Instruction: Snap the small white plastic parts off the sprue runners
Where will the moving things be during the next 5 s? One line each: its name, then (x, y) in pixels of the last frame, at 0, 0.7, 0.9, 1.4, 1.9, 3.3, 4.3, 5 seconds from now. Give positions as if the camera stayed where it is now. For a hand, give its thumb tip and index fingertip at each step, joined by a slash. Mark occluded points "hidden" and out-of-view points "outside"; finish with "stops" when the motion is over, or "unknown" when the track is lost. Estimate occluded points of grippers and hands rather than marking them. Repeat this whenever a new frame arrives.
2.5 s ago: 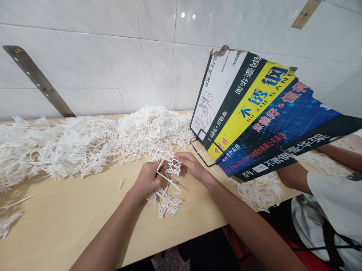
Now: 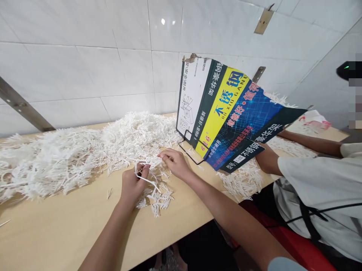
white branched plastic sprue runner: (147, 178) (150, 180) (153, 179) (153, 174) (155, 180) (144, 181) (149, 178) (149, 174)
left hand: (147, 166)/(148, 172) (148, 167)/(149, 173) (150, 167)/(153, 170) (150, 166)/(152, 165) (153, 170)/(154, 174) (145, 162)/(140, 174) (151, 168)/(148, 178) (155, 165)/(155, 168)
right hand: (162, 155)/(158, 158) (182, 149)/(183, 149) (164, 154)/(159, 152) (152, 169)/(152, 163) (154, 174)/(158, 178) (160, 165)/(166, 172) (157, 162)/(156, 153) (155, 162)/(157, 166)

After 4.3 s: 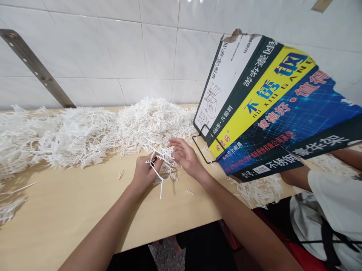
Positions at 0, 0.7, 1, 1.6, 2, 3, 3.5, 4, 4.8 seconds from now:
white branched plastic sprue runner: (159, 167) (160, 163) (163, 163) (154, 177) (149, 175) (141, 184) (125, 180) (113, 201) (99, 231)
left hand: (162, 158)/(159, 167) (167, 156)/(167, 158) (166, 159)/(165, 163) (170, 163)/(163, 173) (163, 159)/(151, 169) (153, 167)/(144, 175) (130, 151)/(129, 164) (120, 161)/(123, 174) (106, 198)/(101, 221)
right hand: (170, 153)/(169, 143) (168, 153)/(169, 157) (166, 156)/(177, 163) (170, 162)/(176, 170) (180, 153)/(185, 165) (171, 156)/(175, 167) (185, 166)/(184, 146) (149, 177)/(165, 150) (136, 167)/(137, 163)

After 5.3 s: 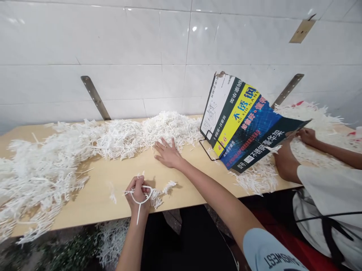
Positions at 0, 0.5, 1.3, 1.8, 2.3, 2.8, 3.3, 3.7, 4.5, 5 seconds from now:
white branched plastic sprue runner: (140, 197) (141, 190) (143, 239) hidden hidden hidden hidden hidden hidden hidden
small cluster of white plastic sprigs: (161, 193) (157, 196) outside outside outside outside (186, 249) (171, 159) (169, 161) (175, 165)
left hand: (144, 175)/(143, 186) (141, 174)/(142, 182) (137, 210)/(135, 224) unknown
right hand: (155, 155)/(153, 147) (160, 192)/(158, 188) (172, 261)/outside unknown

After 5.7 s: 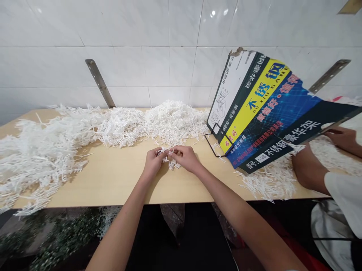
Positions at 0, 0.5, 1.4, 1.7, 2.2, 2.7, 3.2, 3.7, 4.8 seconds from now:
small cluster of white plastic sprigs: (170, 157) (172, 163) (174, 163) (174, 167) (171, 157) (172, 157) (173, 158) (172, 151) (174, 156)
left hand: (170, 150)/(167, 155) (170, 151)/(166, 159) (173, 151)/(172, 158) (175, 154)/(171, 163) (165, 153)/(168, 155) (167, 156)/(170, 155) (167, 155)/(170, 155) (167, 147)/(171, 147) (169, 149)/(168, 160)
right hand: (169, 152)/(169, 153) (174, 148)/(171, 136) (169, 151)/(167, 152) (190, 134)/(187, 136) (202, 130)/(179, 134) (200, 131)/(179, 136) (190, 134)/(184, 139) (174, 148)/(171, 144) (172, 153)/(179, 157)

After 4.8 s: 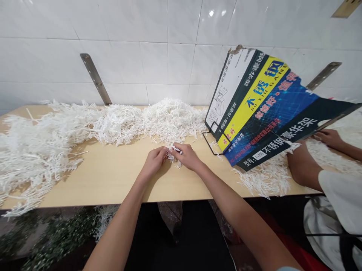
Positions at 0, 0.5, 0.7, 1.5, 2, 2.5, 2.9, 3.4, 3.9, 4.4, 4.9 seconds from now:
small cluster of white plastic sprigs: (172, 154) (174, 156) (178, 157) (175, 151) (175, 154) (176, 154) (181, 146) (175, 148) (174, 154) (175, 149) (175, 153)
left hand: (167, 147)/(166, 159) (175, 154)/(169, 164) (176, 154)/(170, 165) (169, 144)/(171, 149) (174, 151)/(168, 161) (175, 150)/(169, 161) (168, 144)/(169, 151) (170, 146)/(169, 153) (171, 149)/(169, 158) (171, 147)/(171, 149) (173, 148)/(170, 158)
right hand: (170, 151)/(177, 155) (171, 151)/(176, 157) (173, 154)/(176, 159) (175, 141)/(181, 148) (171, 148)/(177, 154) (172, 147)/(177, 153) (182, 136)/(185, 143) (175, 141)/(179, 146) (171, 147)/(171, 150) (177, 140)/(179, 144) (174, 144)/(175, 147)

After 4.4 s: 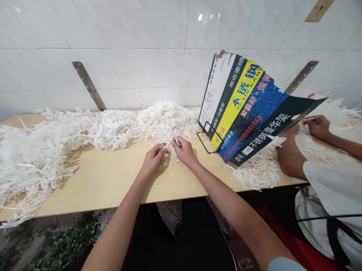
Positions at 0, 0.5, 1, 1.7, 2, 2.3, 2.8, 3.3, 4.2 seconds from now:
left hand: (166, 148)/(167, 149) (168, 149)/(166, 158) (169, 152)/(162, 160) (164, 147)/(161, 137) (167, 148)/(168, 147) (165, 147)/(165, 151) (174, 164)/(174, 169) (167, 157)/(169, 164) (143, 192)/(150, 189)
right hand: (172, 141)/(174, 145) (169, 144)/(170, 147) (169, 148)/(169, 151) (169, 141)/(174, 147) (167, 143)/(172, 151) (168, 143)/(170, 151) stops

